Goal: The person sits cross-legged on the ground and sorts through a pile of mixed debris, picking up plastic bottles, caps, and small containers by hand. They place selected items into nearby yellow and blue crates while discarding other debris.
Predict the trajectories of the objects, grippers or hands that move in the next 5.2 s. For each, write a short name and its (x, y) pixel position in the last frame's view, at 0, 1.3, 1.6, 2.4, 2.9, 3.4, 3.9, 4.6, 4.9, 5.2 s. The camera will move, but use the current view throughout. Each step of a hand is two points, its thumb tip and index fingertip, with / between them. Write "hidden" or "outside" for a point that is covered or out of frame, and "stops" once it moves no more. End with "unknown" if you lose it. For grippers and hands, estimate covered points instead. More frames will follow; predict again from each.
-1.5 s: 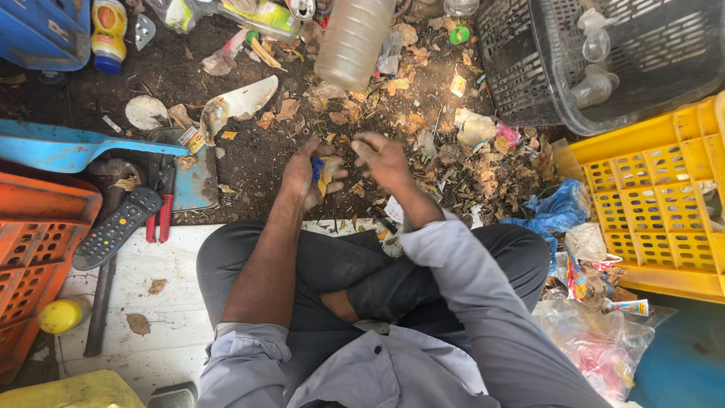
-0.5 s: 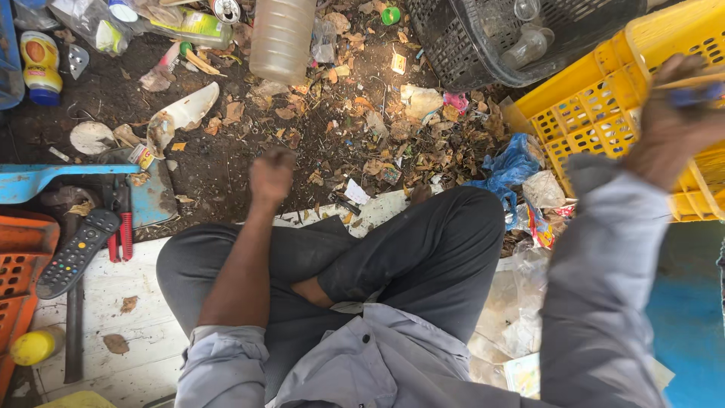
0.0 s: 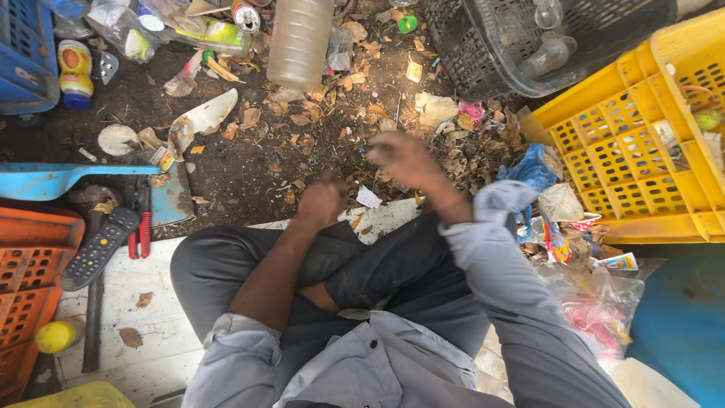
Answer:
slim grey metallic piece: hidden hidden hidden hidden hidden (364, 107) (379, 98) (416, 73) (433, 69) (436, 76)
left hand: (339, 193)/(340, 189) (299, 143)/(296, 142) (293, 144)/(292, 144) (298, 144)/(295, 144) (309, 144)/(310, 144) (257, 137)/(254, 137) (330, 141)/(315, 145) (400, 169)/(385, 153) (280, 181)/(249, 193) (378, 161)/(350, 164)
right hand: (387, 154)/(381, 143) (430, 144)/(421, 117) (415, 162)/(400, 128) (395, 168)/(371, 160) (349, 160)/(345, 137) (358, 122)/(360, 119) (374, 104)/(374, 94) (406, 84)/(408, 76) (427, 77)/(431, 71) (425, 87)/(428, 77)

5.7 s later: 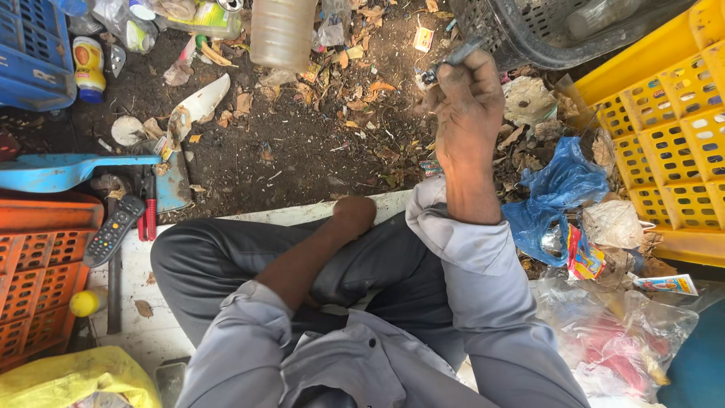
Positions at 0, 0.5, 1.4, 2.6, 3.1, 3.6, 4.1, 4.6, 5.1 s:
slim grey metallic piece: (452, 60) (451, 50) (341, 87) (322, 144) hidden hidden hidden hidden hidden
left hand: (369, 215)/(369, 209) (410, 150)/(380, 136) (390, 149)/(388, 134) (312, 170)/(313, 164) (249, 122)/(255, 117) (253, 118)/(257, 115) (248, 112)/(255, 117) (243, 119)/(257, 117) (236, 119)/(245, 114)
right hand: (446, 69)/(454, 58) (444, 62)/(454, 48) (342, 105)/(343, 92) (318, 157)/(318, 157) (340, 102)/(342, 97) (306, 106)/(302, 94) (302, 138)/(303, 133) (284, 125)/(295, 124) (304, 142)/(301, 120)

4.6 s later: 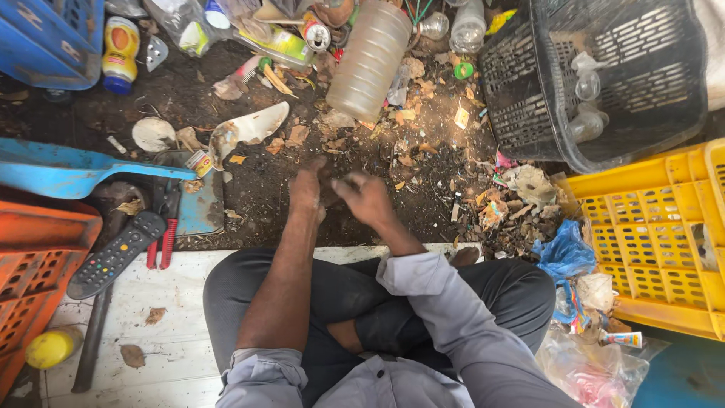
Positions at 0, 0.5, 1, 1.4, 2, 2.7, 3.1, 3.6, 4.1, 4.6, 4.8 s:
clear ribbed plastic jar: (368, 62) (368, 62) (368, 62) (368, 62) (368, 62) (368, 62) (368, 62) (368, 62) (376, 63) (378, 170) (380, 168)
left hand: (317, 163)/(323, 162) (312, 161)/(318, 159) (305, 157)/(311, 158) (311, 161)/(316, 161) (320, 163)/(323, 163) (328, 173)/(328, 165) (307, 205)/(304, 193) (238, 69)/(232, 80) (377, 93)/(347, 82) (353, 164)/(384, 169) (355, 175)/(388, 177)
right hand: (345, 174)/(349, 175) (359, 193)/(359, 173) (361, 195)/(354, 175) (392, 248)/(374, 231) (433, 174)/(425, 153) (488, 219)/(490, 200) (372, 237)/(368, 215) (375, 221)/(370, 198) (375, 193)/(377, 168) (408, 162)/(390, 164) (404, 178)/(397, 167)

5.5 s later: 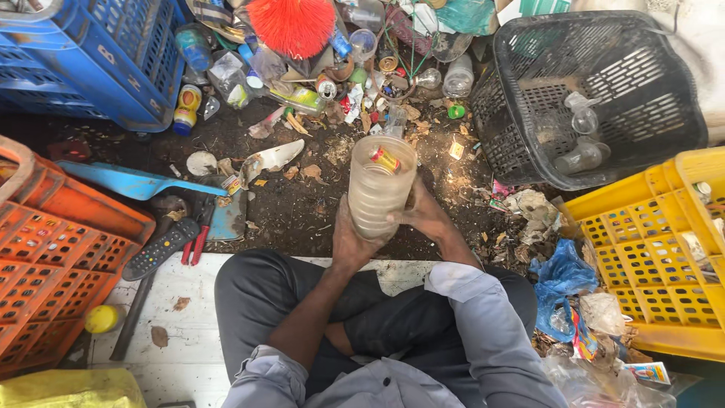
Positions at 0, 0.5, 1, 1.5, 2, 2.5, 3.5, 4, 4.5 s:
clear ribbed plastic jar: (379, 187) (388, 194) (388, 201) (299, 153) (304, 136) (394, 220) hidden hidden hidden
dark flat rectangular panel with white circle: hidden hidden hidden hidden hidden hidden hidden (334, 61) (342, 187)
left hand: (390, 234)/(347, 195) (375, 227)/(350, 190) (377, 234)/(369, 194) (322, 192)/(282, 178) (334, 190)/(292, 163) (351, 228)/(340, 182) (305, 164)/(307, 160) (305, 164)/(310, 163) (331, 185)/(325, 168)
right hand: (385, 218)/(395, 164) (420, 202)/(428, 165) (428, 181)/(435, 173) (399, 221)/(398, 213) (343, 129)/(372, 66) (429, 217)/(427, 204) (287, 50)/(298, 38) (371, 85)/(373, 78) (372, 213)/(386, 187)

